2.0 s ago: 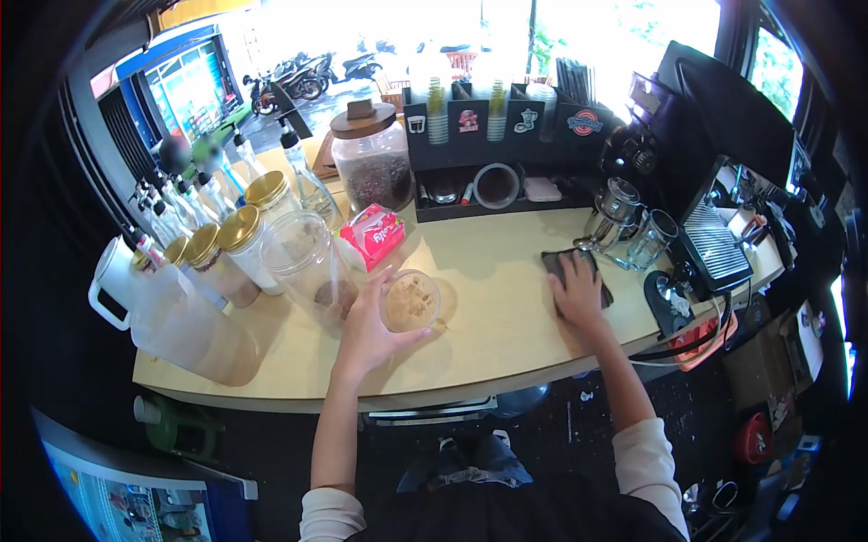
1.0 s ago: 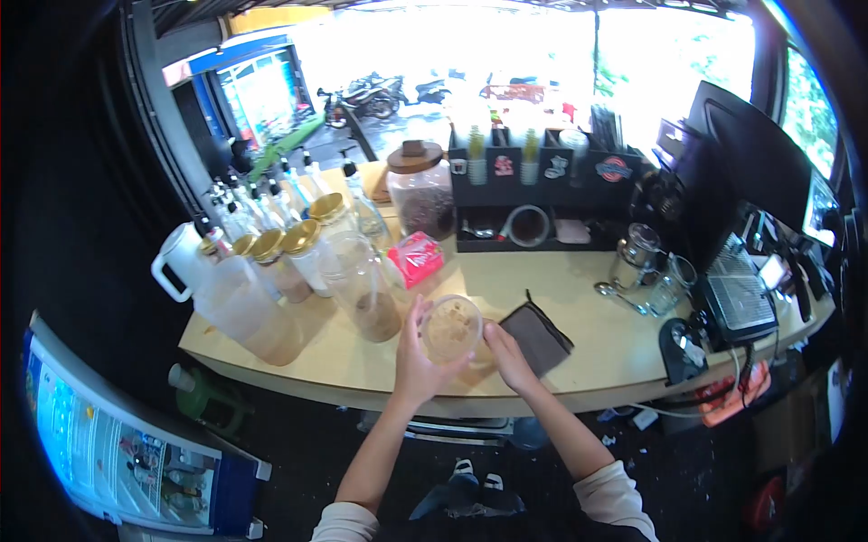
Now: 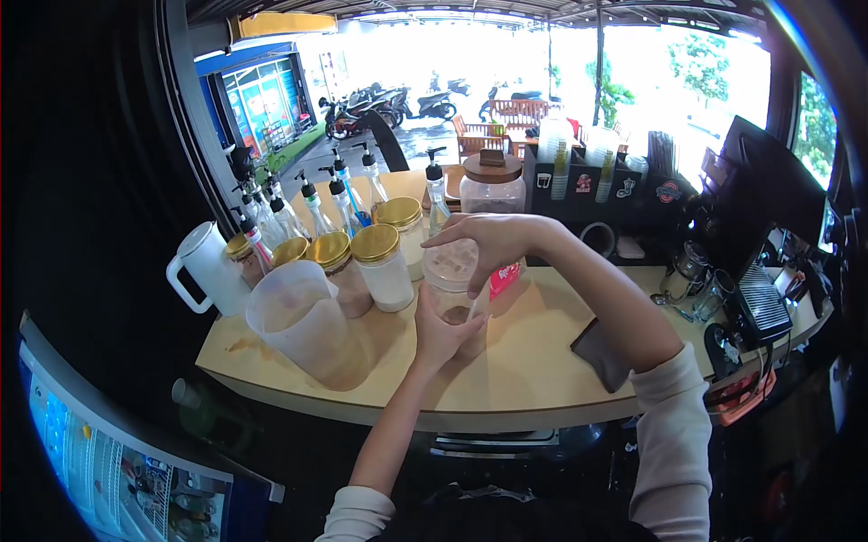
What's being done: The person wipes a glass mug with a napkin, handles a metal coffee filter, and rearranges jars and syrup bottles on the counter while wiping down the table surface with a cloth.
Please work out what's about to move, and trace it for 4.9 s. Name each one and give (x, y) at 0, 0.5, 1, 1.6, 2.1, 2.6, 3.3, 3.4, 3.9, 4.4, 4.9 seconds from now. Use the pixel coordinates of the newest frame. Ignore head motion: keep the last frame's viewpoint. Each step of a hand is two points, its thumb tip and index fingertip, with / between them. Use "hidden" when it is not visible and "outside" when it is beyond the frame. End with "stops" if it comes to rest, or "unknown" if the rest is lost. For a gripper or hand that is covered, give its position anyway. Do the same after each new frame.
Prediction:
dark grey cloth: (597, 355) (597, 355) (599, 356) (602, 358) (604, 357) (616, 356) (623, 343) (623, 343) (623, 343) (623, 343) (614, 348)
translucent plastic jar lid: (454, 257) (444, 266) (447, 267) (563, 222) (673, 221) stops
tall clear plastic jar with brown powder: (458, 305) (455, 309) (461, 315) (548, 269) (657, 257) stops
pink tissue pack: (505, 278) (505, 278) (505, 278) (505, 278) (505, 278) (505, 278) (493, 273) (489, 275) (584, 231) (679, 206) (678, 206)
left hand: (484, 316)/(444, 274) (483, 315)/(443, 274) (484, 316)/(437, 275) (578, 293)/(540, 239) (673, 268)/(651, 227) (674, 272)/(645, 229) (497, 356)/(479, 325) (481, 353)/(462, 324) (554, 315)/(534, 285) (623, 330)/(609, 298) (563, 349)/(546, 318)
right hand: (479, 295)/(426, 247) (461, 303)/(434, 255) (408, 278)/(455, 247) (592, 321)/(599, 316) (601, 349)/(607, 324) (602, 348)/(608, 323) (518, 286)/(517, 269) (517, 280)/(516, 267) (618, 247)/(624, 237) (698, 226)/(706, 215) (602, 356)/(600, 329)

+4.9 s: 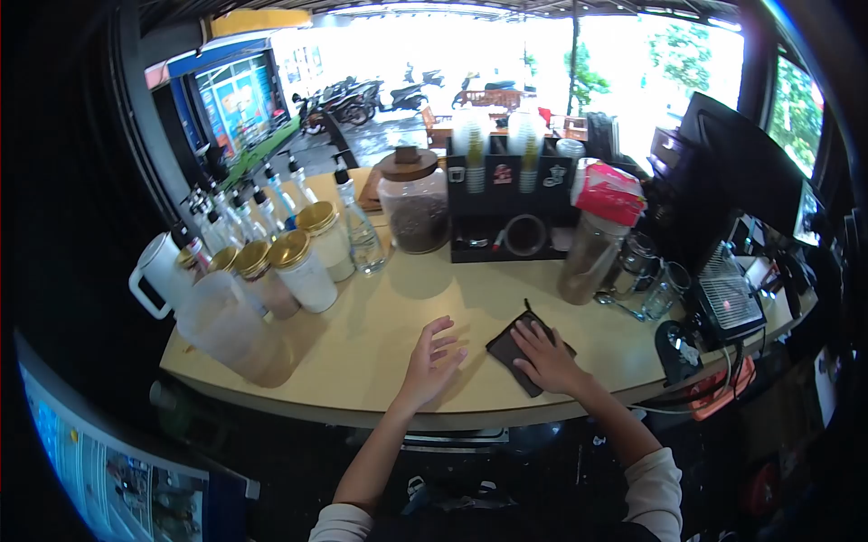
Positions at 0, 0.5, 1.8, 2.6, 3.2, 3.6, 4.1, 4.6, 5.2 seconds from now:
dark grey cloth: (529, 352) (374, 330) (328, 350) (328, 350) (328, 350) (328, 350) (328, 350) (328, 350) (278, 354)
translucent plastic pitcher: (231, 327) (231, 327) (241, 323) (569, 314) (643, 301) stops
left hand: (464, 352)/(448, 320) (351, 377)/(333, 355) (179, 325)/(200, 328) (500, 286)/(511, 307) (605, 277)/(605, 295) (622, 283)/(620, 287) (583, 369)/(575, 334) (357, 384)/(341, 358) (236, 377)/(229, 364)
right hand: (519, 359)/(518, 331) (361, 339)/(364, 312) (247, 380)/(277, 310) (560, 377)/(599, 318) (633, 350)/(666, 315) (642, 341)/(664, 321) (650, 347)/(667, 340) (382, 384)/(384, 370) (279, 387)/(275, 362)

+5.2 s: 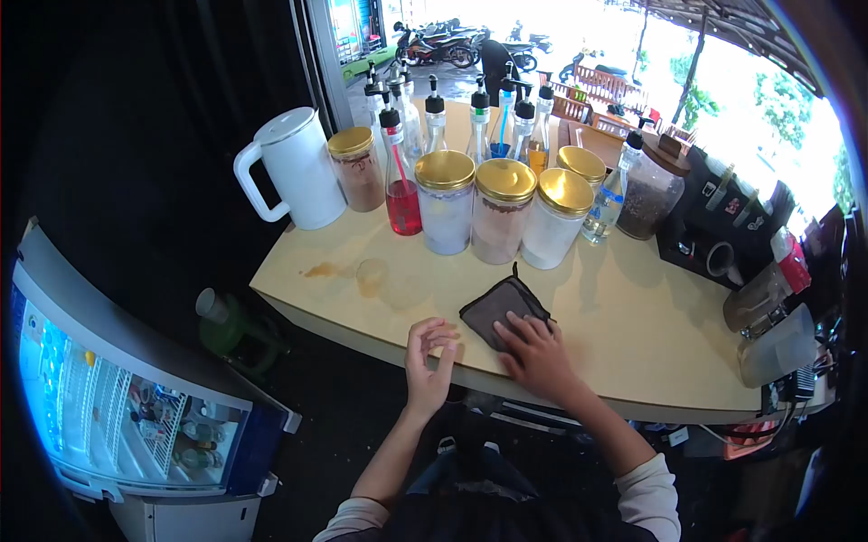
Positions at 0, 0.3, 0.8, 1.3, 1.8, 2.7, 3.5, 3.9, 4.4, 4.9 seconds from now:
dark grey cloth: (505, 314) (523, 317) (519, 331) stops
gold-lidded jar of white powder: (555, 218) (555, 218) (555, 215) (633, 265) (723, 280) (746, 270) (739, 273) stops
gold-lidded jar of light brown powder: (500, 211) (500, 211) (500, 208) (502, 211) (651, 252) (708, 260) stops
gold-lidded jar of cream powder: (580, 173) (580, 173) (580, 173) (580, 173) (580, 173) (580, 173) (567, 194) (554, 215) (550, 234) (680, 298)
gold-lidded jar of pale lilac powder: (446, 202) (446, 202) (446, 202) (446, 202) (446, 202) (446, 202) (446, 202) (444, 198) (452, 195) (632, 239)
left hand: (454, 342)/(441, 320) (463, 337)/(452, 316) (525, 226)/(477, 192) (535, 208)/(505, 155) (691, 258)/(675, 189) (731, 273)/(717, 215) (501, 240)/(481, 207) (461, 197)/(407, 167) (482, 202)/(423, 160) (657, 268)/(622, 182)
right hand: (504, 359)/(503, 325) (518, 360)/(522, 328) (532, 240)/(583, 209) (620, 293)/(655, 261) (713, 290)/(739, 282) (734, 281)/(753, 261) (555, 184)/(577, 150) (538, 214)/(589, 167) (535, 258)/(574, 210) (671, 315)/(697, 285)

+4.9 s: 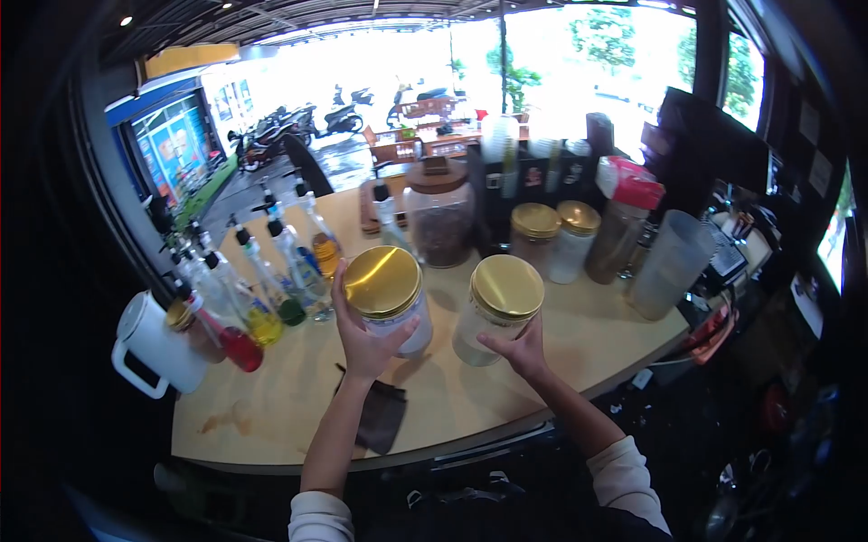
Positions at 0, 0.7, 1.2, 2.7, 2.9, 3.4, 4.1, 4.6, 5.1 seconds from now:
gold-lidded jar of cream powder: (496, 310) (603, 271) (611, 264) hidden hidden hidden (610, 264) stops
gold-lidded jar of pale lilac powder: (389, 301) (545, 279) (566, 271) stops
gold-lidded jar of dark cocoa powder: (189, 329) (189, 329) (189, 329) (194, 324) (200, 323) (196, 331) (177, 383) (477, 363) (616, 325)
left hand: (416, 319)/(343, 263) (580, 285)/(532, 240) (599, 280)/(551, 239) (196, 314)/(171, 298) (203, 310)/(175, 296) (200, 325)/(168, 304) (192, 394)/(143, 355) (512, 399)/(451, 310) (623, 363)/(598, 320)
right hand: (478, 341)/(505, 289) (594, 282)/(636, 247) (614, 282)/(616, 250) (212, 381)/(199, 362) (215, 383)/(203, 365) (222, 395)/(210, 381) (232, 419)/(215, 367) (463, 419)/(491, 344) (604, 362)/(633, 316)

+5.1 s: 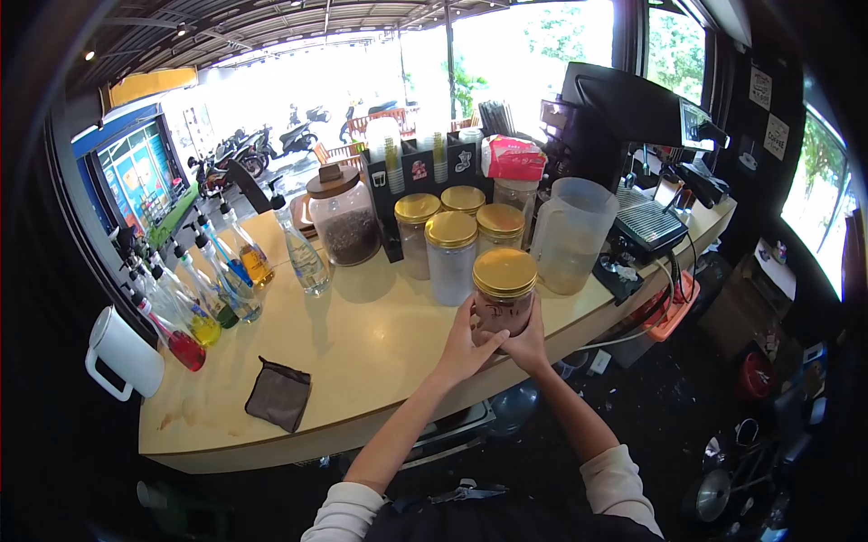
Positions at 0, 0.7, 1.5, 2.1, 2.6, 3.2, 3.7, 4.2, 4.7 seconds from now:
dark grey cloth: (278, 394) (278, 394) (277, 393) (244, 381) (383, 363) (477, 346) (422, 341) (353, 348) (322, 324)
gold-lidded jar of dark cocoa powder: (502, 298) (516, 280) stops
left hand: (506, 335)/(477, 294) (510, 319)/(481, 284) (240, 399)/(225, 387) (211, 414)/(201, 405) (268, 383)/(261, 372) (440, 357)/(432, 320) (406, 314)/(402, 305) (323, 326)/(330, 314) (289, 332)/(292, 318)
right hand: (484, 335)/(518, 287) (508, 317)/(548, 280) (278, 402)/(268, 377) (241, 389)/(234, 368) (386, 372)/(377, 352) (494, 330)/(487, 323) (423, 345)/(428, 321) (378, 299)/(378, 304) (330, 350)/(328, 335)

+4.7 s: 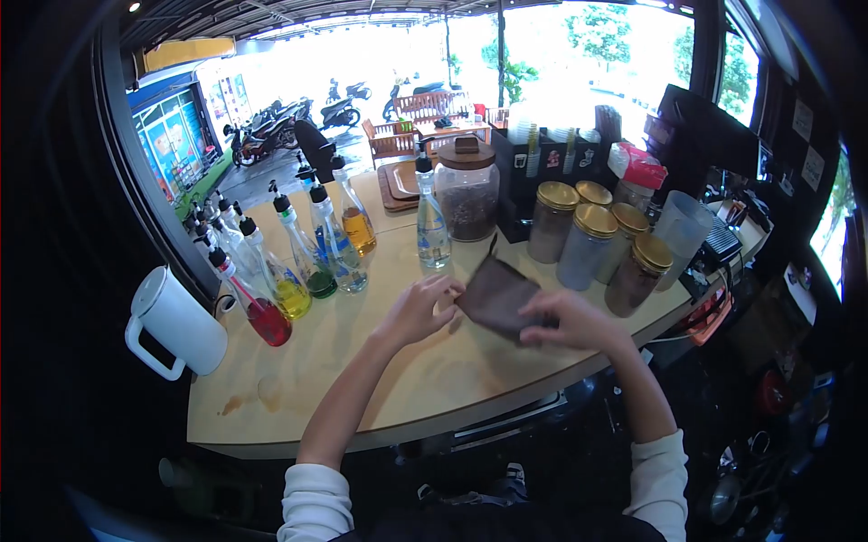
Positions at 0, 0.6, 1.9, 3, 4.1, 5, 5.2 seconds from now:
dark grey cloth: (502, 298) (520, 284) (516, 277) (518, 274) (476, 243) (477, 236) (488, 245)
clear syrup pump bottle: (431, 222) (431, 222) (367, 268) (352, 234) stops
wooden-lidded glass jar of coffee beans: (467, 190) (467, 190) (467, 190) (467, 197) (439, 265) stops
left hand: (455, 306)/(459, 290) (444, 254)/(409, 227) (391, 265)/(343, 260) (481, 176)/(439, 151) (463, 262)/(398, 215) stops
right hand: (532, 324)/(524, 309) (481, 286)/(486, 263) (478, 288)/(476, 264) (488, 283)/(482, 263) (455, 233)/(462, 218) (454, 230)/(462, 215) (462, 249)/(463, 230)

